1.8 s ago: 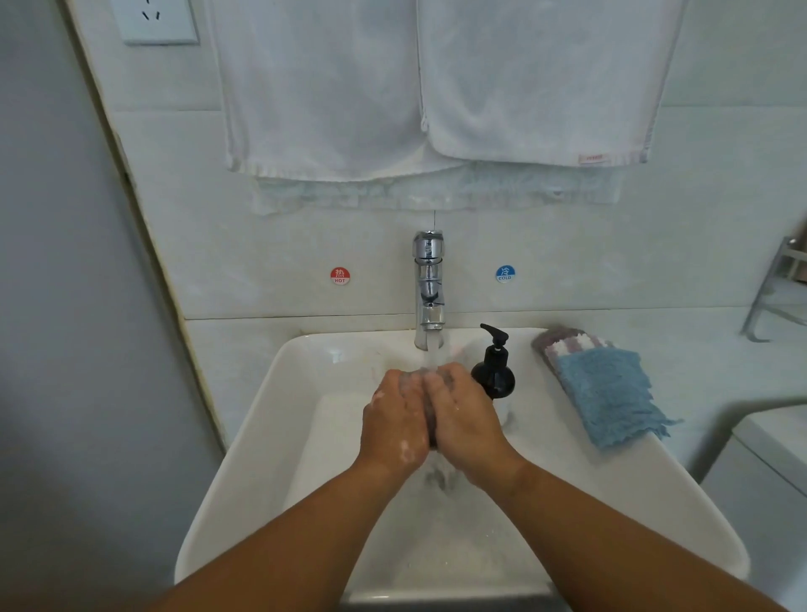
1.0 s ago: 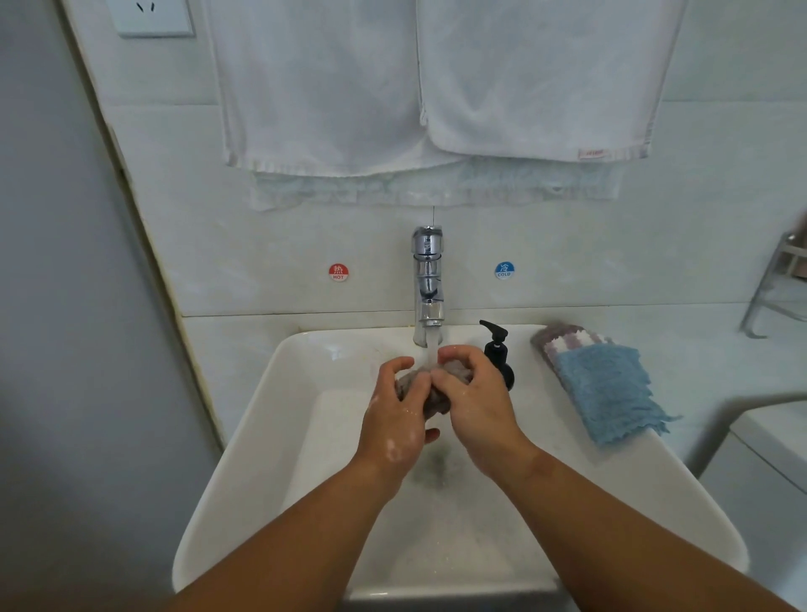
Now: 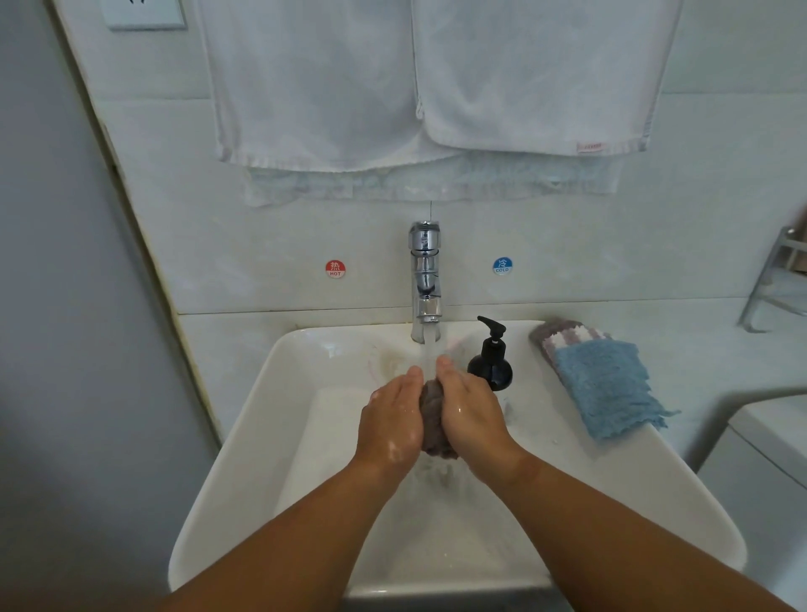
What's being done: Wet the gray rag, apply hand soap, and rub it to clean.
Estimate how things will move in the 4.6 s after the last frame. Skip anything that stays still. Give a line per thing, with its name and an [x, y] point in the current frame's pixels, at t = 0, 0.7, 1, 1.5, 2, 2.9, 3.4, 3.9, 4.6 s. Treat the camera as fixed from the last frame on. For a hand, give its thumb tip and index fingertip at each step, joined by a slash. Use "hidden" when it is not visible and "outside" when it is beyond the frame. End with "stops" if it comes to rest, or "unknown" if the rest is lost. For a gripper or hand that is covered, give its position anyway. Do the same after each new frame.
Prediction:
gray rag: [432, 416] [428, 405] [425, 381] [427, 387] [429, 393] [436, 444] [426, 383] [435, 442] [427, 391]
left hand: [410, 364]/[434, 397] [405, 358]/[415, 365] [411, 379]/[411, 343] [423, 373]/[426, 378] [412, 378]/[410, 356] [408, 353]/[436, 394] [406, 363]/[412, 355] [409, 358]/[435, 392] [405, 359]/[413, 358]
right hand: [441, 356]/[427, 399] [443, 352]/[435, 379] [423, 380]/[422, 353] [430, 356]/[421, 395] [430, 365]/[428, 357] [432, 348]/[417, 399] [428, 366]/[430, 341] [429, 357]/[418, 404] [427, 358]/[418, 352]

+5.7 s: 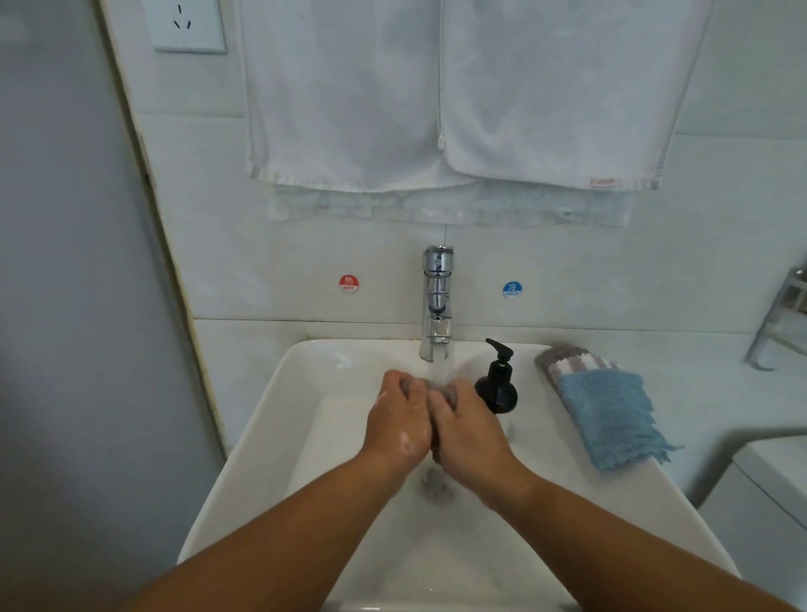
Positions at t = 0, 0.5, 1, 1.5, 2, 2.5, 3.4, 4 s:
gray rag: [434, 416] [431, 308] [432, 324] [434, 426] [433, 420] [432, 415] [433, 436] hidden
left hand: [413, 373]/[421, 383] [416, 274]/[418, 274] [414, 291]/[420, 290] [414, 384]/[422, 405] [412, 391]/[429, 433] [414, 384]/[421, 390] [414, 396]/[438, 434] [417, 384]/[438, 421]
right hand: [431, 387]/[430, 400] [431, 280]/[444, 243] [432, 291]/[433, 254] [431, 391]/[425, 409] [426, 413]/[423, 424] [432, 389]/[429, 381] [430, 398]/[415, 419] [439, 390]/[434, 415]

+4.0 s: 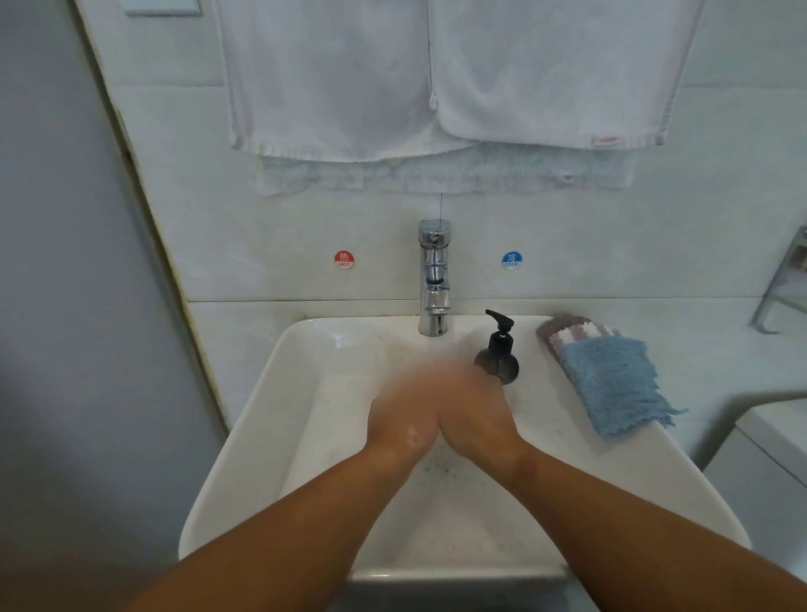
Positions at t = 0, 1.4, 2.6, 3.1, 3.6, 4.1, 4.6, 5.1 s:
gray rag: hidden [432, 380] [436, 388] [429, 397] [443, 391] [432, 380] [435, 378] [423, 388]
left hand: [417, 358]/[440, 394] [444, 377]/[440, 359] [407, 383]/[392, 385] [382, 338]/[386, 358] [374, 361]/[372, 354] [346, 314]/[352, 338] [339, 317]/[344, 347] [331, 324]/[342, 339]
right hand: [439, 363]/[435, 388] [436, 379]/[431, 324] [473, 340]/[465, 341] [503, 322]/[494, 325] [515, 319]/[514, 321] [523, 308]/[516, 353] [531, 296]/[529, 354] [491, 343]/[488, 339]

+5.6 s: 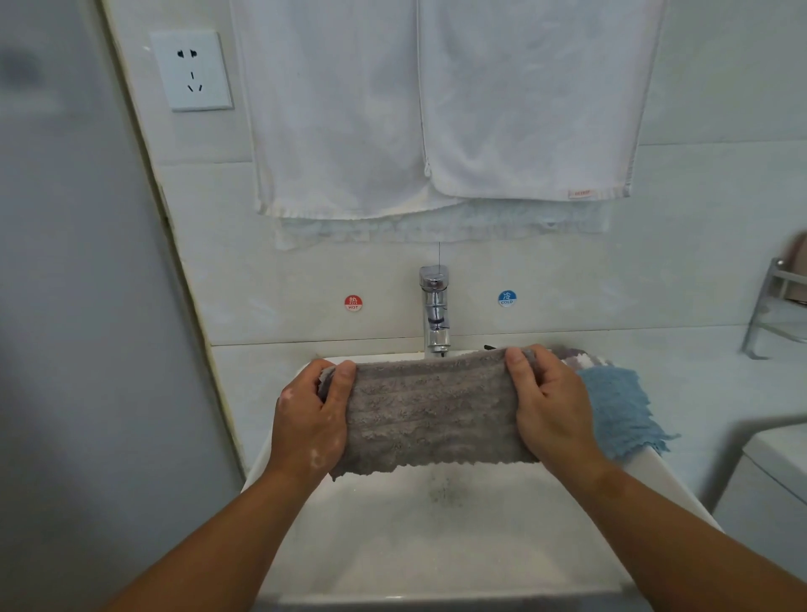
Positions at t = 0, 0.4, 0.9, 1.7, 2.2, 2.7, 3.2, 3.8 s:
gray rag: [431, 413] [436, 415] [432, 434] [439, 441] [439, 446] [444, 449] [485, 466] [656, 439]
left hand: [344, 359]/[350, 379] [345, 362]/[355, 386] [407, 378]/[411, 392] [405, 422]/[397, 393] [404, 421]/[390, 415] [395, 401]/[409, 410] [455, 454]/[459, 414] [631, 444]/[613, 391]
right hand: [513, 347]/[520, 386] [513, 346]/[503, 357] [439, 386]/[439, 388] [451, 396]/[442, 389] [460, 397]/[448, 395] [465, 391]/[459, 382] [509, 416]/[494, 404] [672, 442]/[640, 389]

